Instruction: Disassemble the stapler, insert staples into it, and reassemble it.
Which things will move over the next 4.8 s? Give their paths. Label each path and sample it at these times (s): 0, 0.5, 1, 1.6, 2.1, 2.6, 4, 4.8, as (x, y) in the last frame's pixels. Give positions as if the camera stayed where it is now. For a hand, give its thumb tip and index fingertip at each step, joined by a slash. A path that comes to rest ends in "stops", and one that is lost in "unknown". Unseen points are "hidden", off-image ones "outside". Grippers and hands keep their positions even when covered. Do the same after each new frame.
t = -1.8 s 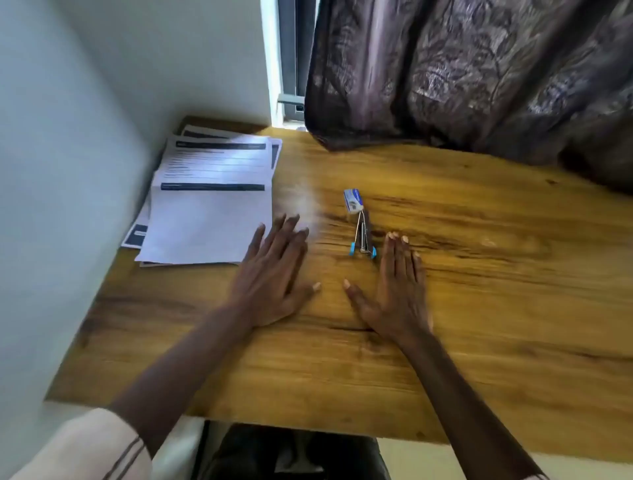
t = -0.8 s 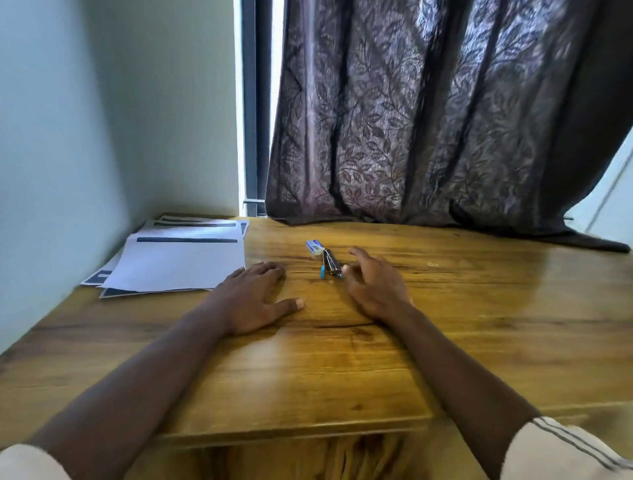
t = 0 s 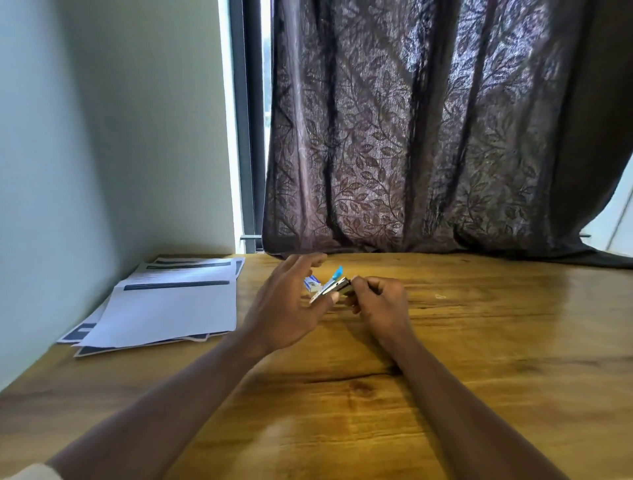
metal stapler with blue tips: (332, 287) (319, 306) (317, 315) (320, 273) (323, 305) (341, 309) (335, 321) (336, 318)
left hand: (337, 295)/(327, 258) (323, 290)/(320, 283) (325, 288)/(320, 289) (272, 256)/(275, 252) (284, 265)/(287, 252) (313, 284)/(309, 248) (324, 299)/(320, 289) (329, 297)/(322, 284)
right hand: (353, 275)/(348, 297) (329, 277)/(322, 278) (323, 288)/(317, 282) (361, 279)/(358, 267) (334, 290)/(310, 292) (327, 297)/(321, 289) (322, 308)/(314, 293) (327, 309)/(325, 277)

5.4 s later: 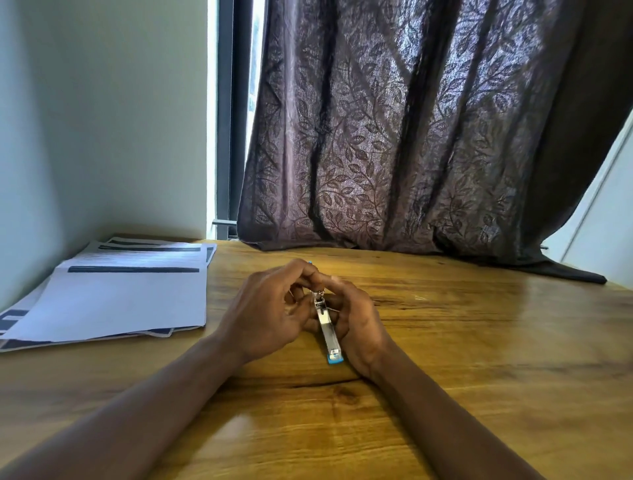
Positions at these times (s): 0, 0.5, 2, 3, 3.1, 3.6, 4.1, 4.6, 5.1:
metal stapler with blue tips: (323, 317) (315, 314) (310, 304) (316, 311) (314, 311) (316, 293) (294, 291) (313, 316) (311, 314)
short strip of staples: hidden hidden (297, 282) hidden hidden hidden hidden hidden (266, 296)
left hand: (314, 299)/(322, 281) (301, 295)/(300, 282) (295, 281)/(292, 278) (276, 263)/(273, 247) (283, 266)/(274, 242) (297, 294)/(296, 283) (288, 282)/(280, 271) (305, 332)/(297, 320) (298, 299)/(284, 302)
right hand: (325, 283)/(301, 279) (306, 306)/(292, 281) (301, 302)/(309, 277) (304, 290)/(306, 277) (299, 295)/(302, 278) (308, 298)/(314, 291) (329, 298)/(325, 287) (322, 306)/(314, 296) (325, 299)/(319, 301)

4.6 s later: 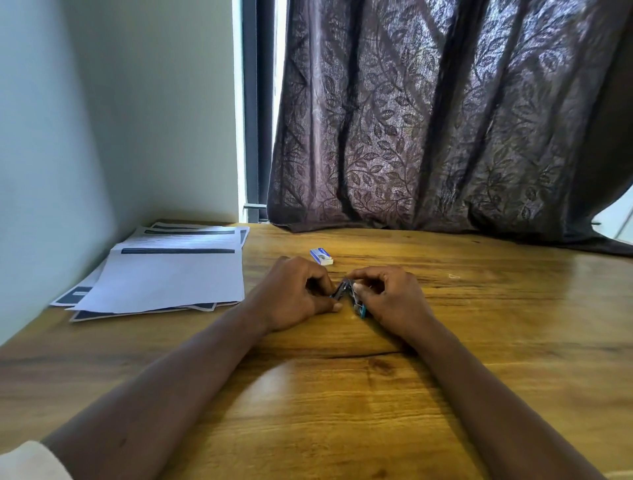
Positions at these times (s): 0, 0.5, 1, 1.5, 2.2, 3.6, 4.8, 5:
small blue and white staple box: (321, 256) (321, 256) (317, 254) (331, 255) (329, 256) (349, 256) (342, 265) (348, 260)
short strip of staples: hidden (301, 273) (288, 280) stops
short strip of staples: hidden hidden hidden hidden hidden hidden (315, 252) (303, 256)
left hand: (340, 308)/(331, 296) (332, 277)/(318, 280) (315, 284)/(285, 254) (322, 262)/(304, 233) (320, 262)/(325, 237) (324, 256)/(323, 240) (308, 250)/(310, 247) (298, 249)/(310, 245)
right hand: (355, 284)/(346, 274) (357, 277)/(352, 279) (307, 257)/(331, 257) (336, 269)/(336, 246) (347, 261)/(331, 248) (345, 258)/(342, 248) (341, 267)/(333, 257) (345, 261)/(339, 251)

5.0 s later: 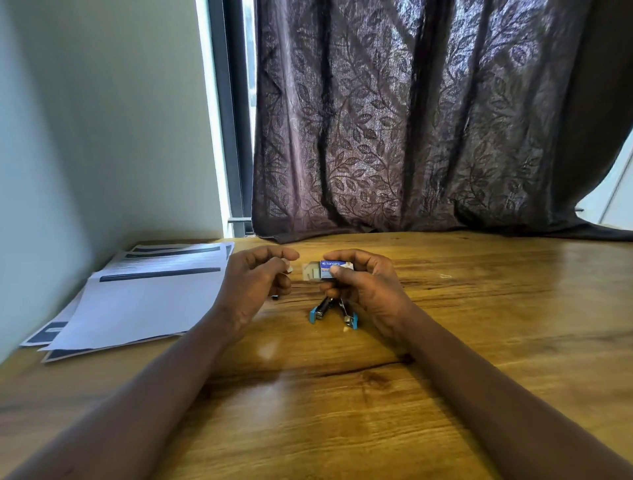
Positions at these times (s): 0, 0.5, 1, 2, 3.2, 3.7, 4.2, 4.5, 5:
small blue and white staple box: (334, 270) (337, 267) (337, 267) (332, 274) (327, 277) (330, 272) (327, 275) (322, 273) (308, 272)
short strip of staples: (275, 297) (275, 297) (275, 297) (300, 268) hidden hidden hidden hidden hidden
short strip of staples: (288, 269) (291, 318) stops
left hand: (282, 263)/(295, 257) (295, 310)/(298, 308) (268, 271)/(275, 269) (300, 270)/(300, 257) (309, 279)/(305, 265) (303, 278)/(302, 262) (310, 283)/(308, 268) (305, 274)/(309, 262) (311, 283)/(310, 258)

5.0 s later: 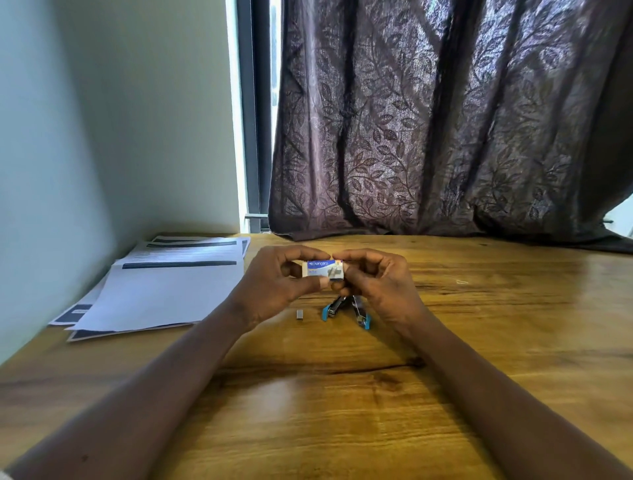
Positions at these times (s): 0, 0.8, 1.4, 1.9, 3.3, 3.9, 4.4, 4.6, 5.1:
metal stapler with blue tips: (346, 308) (346, 308) (346, 294) (327, 278) (368, 329) (355, 328) (342, 318) (333, 310) (360, 294)
small blue and white staple box: (323, 269) (300, 283) stops
left hand: (326, 281)/(326, 256) (301, 283)/(303, 263) (337, 306)/(332, 288) (282, 240)/(302, 244) (334, 274)/(332, 269) (331, 271)/(330, 261) (315, 263)/(314, 258) (305, 256)/(303, 253) (316, 279)/(316, 276)
right hand: (342, 266)/(335, 257) (353, 272)/(350, 272) (362, 304)/(356, 275) (360, 300)/(337, 284) (336, 279)/(329, 294) (338, 294)/(320, 292) (333, 285)/(323, 295) (333, 282)/(326, 297) (359, 270)/(346, 268)

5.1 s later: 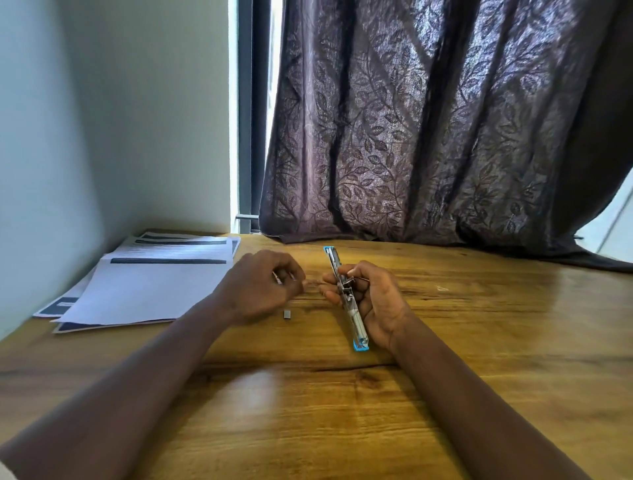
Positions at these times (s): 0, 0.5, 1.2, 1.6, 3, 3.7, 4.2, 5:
metal stapler with blue tips: (346, 295) (348, 296) (338, 306) (329, 313) (326, 315) (330, 312) (338, 315) (332, 320)
short strip of staples: (287, 314) (295, 298) (308, 275) (308, 279) hidden hidden hidden hidden
left hand: (304, 280)/(304, 277) (290, 310)/(292, 305) (305, 278)/(307, 268) (306, 278)/(310, 269) (309, 283)/(305, 277) (308, 279)/(301, 261) (314, 277)/(317, 256) (328, 303)/(338, 255)
right hand: (346, 273)/(334, 271) (352, 276)/(339, 267) (333, 289)/(326, 276) (313, 295)/(315, 282) (305, 297)/(311, 277) (309, 294)/(310, 283) (322, 280)/(326, 282) (330, 271)/(332, 273)

